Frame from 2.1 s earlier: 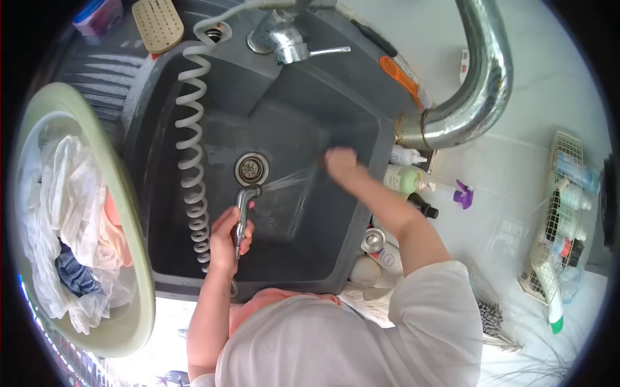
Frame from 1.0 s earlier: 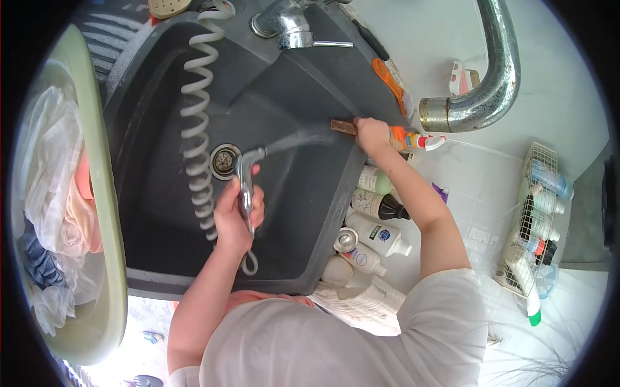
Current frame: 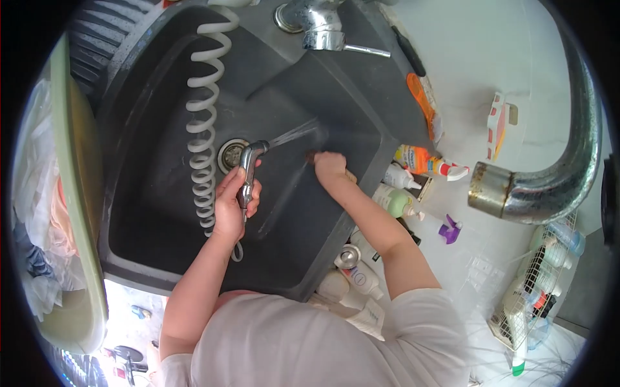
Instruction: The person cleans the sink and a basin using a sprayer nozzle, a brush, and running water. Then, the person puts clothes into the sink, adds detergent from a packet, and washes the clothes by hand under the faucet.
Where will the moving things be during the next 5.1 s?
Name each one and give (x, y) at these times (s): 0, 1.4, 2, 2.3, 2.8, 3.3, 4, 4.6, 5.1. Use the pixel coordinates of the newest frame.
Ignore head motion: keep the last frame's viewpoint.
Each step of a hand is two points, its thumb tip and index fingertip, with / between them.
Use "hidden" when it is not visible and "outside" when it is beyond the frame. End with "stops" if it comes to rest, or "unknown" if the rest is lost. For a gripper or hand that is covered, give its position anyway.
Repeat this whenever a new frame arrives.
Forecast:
chrome sprayer nozzle with coiled hose: (248, 169) (220, 240) (221, 240) (216, 237) (195, 225) (216, 221) (235, 188) (199, 203) (205, 186)
wooden brush with orange bristles: (316, 158) (264, 241) (269, 254) (223, 253) (248, 241) (298, 176) (307, 187) (318, 154) (292, 162)
left hand: (240, 167)/(260, 163) (223, 230)/(233, 238) (225, 232)/(232, 240) (218, 232)/(223, 238) (194, 217)/(206, 221) (213, 211)/(227, 216) (224, 185)/(248, 187) (193, 204)/(206, 196) (200, 189)/(210, 182)
right hand: (321, 164)/(320, 164) (272, 251)/(274, 244) (264, 269)/(261, 258) (230, 272)/(235, 272) (255, 252)/(258, 247) (293, 193)/(305, 175) (306, 193)/(316, 182) (312, 171)/(329, 152) (279, 178)/(304, 165)

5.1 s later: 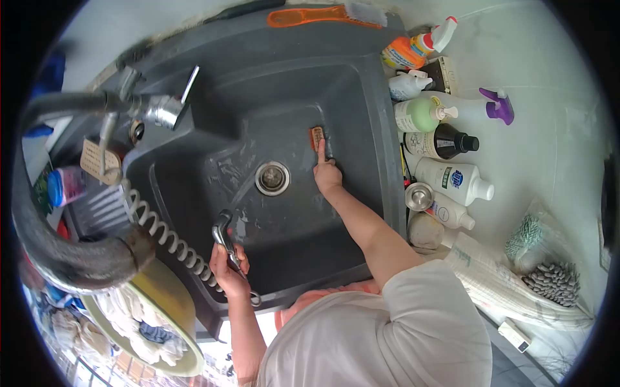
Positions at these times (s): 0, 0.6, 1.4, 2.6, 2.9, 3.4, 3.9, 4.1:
chrome sprayer nozzle with coiled hose: (224, 238) (219, 230) (289, 201) (277, 258) (268, 268) (270, 271) (296, 242) (324, 218)
wooden brush with orange bristles: (319, 143) (306, 137) (328, 129) (285, 9) stops
left hand: (217, 244)/(229, 230) (216, 244)/(222, 222) (285, 213)/(297, 202) (271, 264)/(284, 256) (266, 275)/(273, 265) (272, 282)/(263, 270) (293, 259)/(289, 239) (318, 238)/(315, 215)
right hand: (316, 166)/(326, 140) (302, 158)/(312, 133) (344, 164)/(346, 138) (331, 87)/(332, 82) (272, 223)/(275, 237) (275, 217)/(259, 197) (296, 132)/(301, 107) (306, 124)/(300, 101)

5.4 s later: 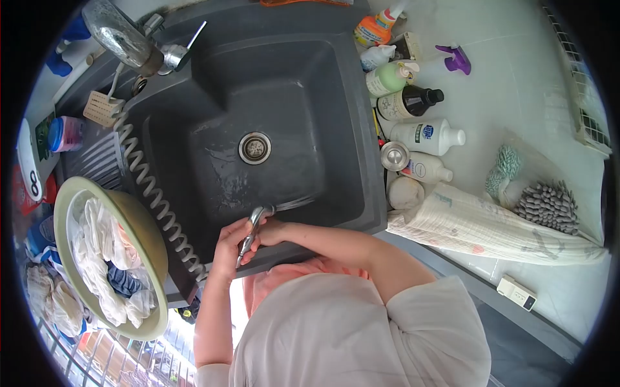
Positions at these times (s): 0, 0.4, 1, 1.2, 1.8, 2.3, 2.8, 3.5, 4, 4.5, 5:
chrome sprayer nozzle with coiled hose: (253, 225) (261, 215) (230, 228) (231, 234) (215, 232) (215, 184) (213, 206) (206, 144) (207, 137) (201, 146) (239, 120)
left hand: (248, 221)/(263, 222) (256, 209)/(274, 212) (229, 221)/(241, 225) (227, 238)/(234, 239) (217, 245)/(207, 234) (218, 200)/(207, 188) (214, 214)/(203, 204) (207, 153)/(210, 144) (215, 152)/(206, 135) (207, 160)/(201, 149) (242, 131)/(230, 118)
right hand: (247, 245)/(245, 243) (338, 196)/(332, 175) (303, 216)/(315, 203) (251, 231)/(254, 219) (177, 220)/(187, 211) (153, 132)/(166, 122) (211, 184)/(197, 168) (184, 115)/(163, 118) (210, 105)/(222, 73) (174, 88)/(203, 47) (219, 118)/(225, 97)

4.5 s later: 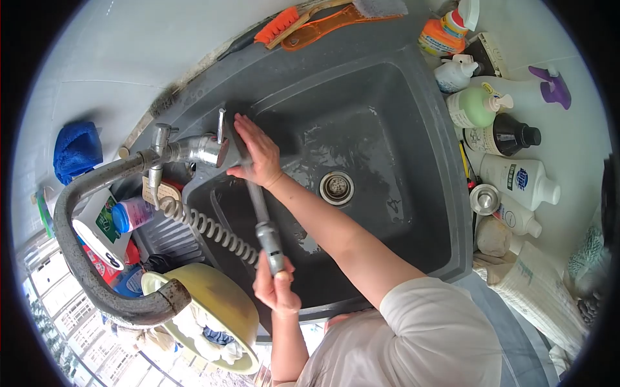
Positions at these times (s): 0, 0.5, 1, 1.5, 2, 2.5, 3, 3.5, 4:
chrome sprayer nozzle with coiled hose: (272, 250) (308, 216) (282, 224) (264, 213) (332, 218) (296, 238) (313, 230) (277, 240) (360, 256)
left hand: (281, 272)/(274, 246) (312, 236)/(297, 209) (292, 243)/(278, 221) (261, 232)/(272, 201) (319, 227)/(343, 210) (287, 245)/(304, 230) (309, 244)/(319, 225) (280, 258)/(280, 236) (356, 274)/(352, 248)
right hand: (227, 170)/(239, 120) (290, 168)/(292, 141) (262, 153)/(261, 129) (308, 128)/(288, 125) (378, 113)/(352, 98) (375, 180)/(386, 156) (348, 133)/(370, 114) (332, 156)/(336, 131) (375, 152)/(382, 137)

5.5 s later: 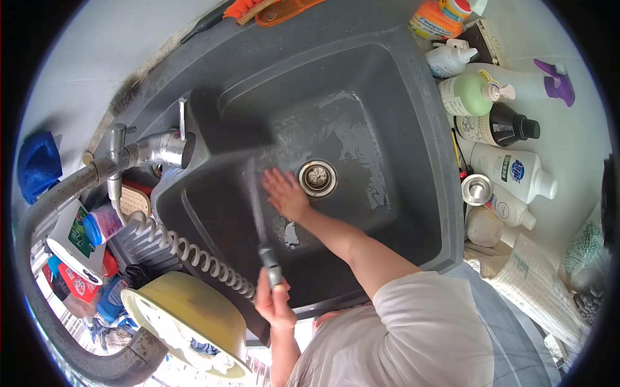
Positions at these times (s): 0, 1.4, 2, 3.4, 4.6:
chrome sprayer nozzle with coiled hose: (272, 269) (250, 284) (304, 272) (315, 283) (307, 301)
left hand: (278, 284)/(276, 267) (262, 307)/(255, 279) (310, 296)/(298, 265) (307, 292)/(321, 281) (314, 313)/(312, 299)
right hand: (269, 199)/(265, 177) (267, 218)/(256, 199) (287, 174)/(267, 164) (337, 252)/(322, 246) (332, 256)/(335, 239)

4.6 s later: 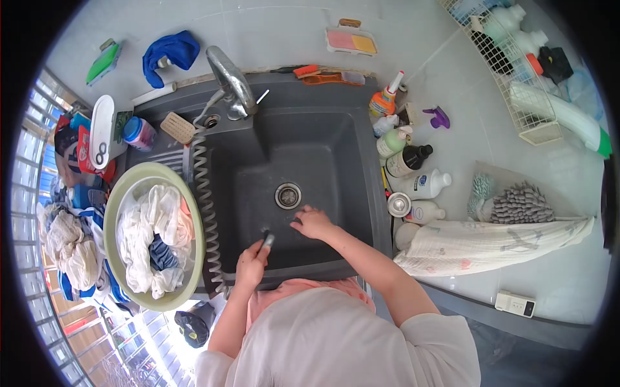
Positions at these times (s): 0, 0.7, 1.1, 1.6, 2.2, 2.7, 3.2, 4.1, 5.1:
chrome sprayer nozzle with coiled hose: (266, 243) (287, 232) (300, 233) (284, 225) (288, 215) (276, 212) (237, 217) (286, 228) (280, 214)
round metal drain stopper: (398, 204) (400, 200) (344, 196) (287, 205) (286, 205) (287, 223) (311, 191) (286, 196) (319, 184)
left hand: (270, 251)/(269, 248) (283, 239)/(290, 230) (295, 240)/(303, 231) (282, 230)/(287, 224) (287, 215)/(292, 213) (275, 208)/(282, 211) (240, 220)/(235, 218) (285, 236)/(281, 224) (278, 222)/(274, 215)
right hand: (290, 226)/(295, 219) (394, 198)/(394, 190) (339, 195)/(346, 188) (292, 203)/(290, 194) (291, 201)/(284, 204) (294, 215)/(292, 217) (317, 188)/(320, 191) (293, 192)/(293, 185) (326, 185)/(329, 182)

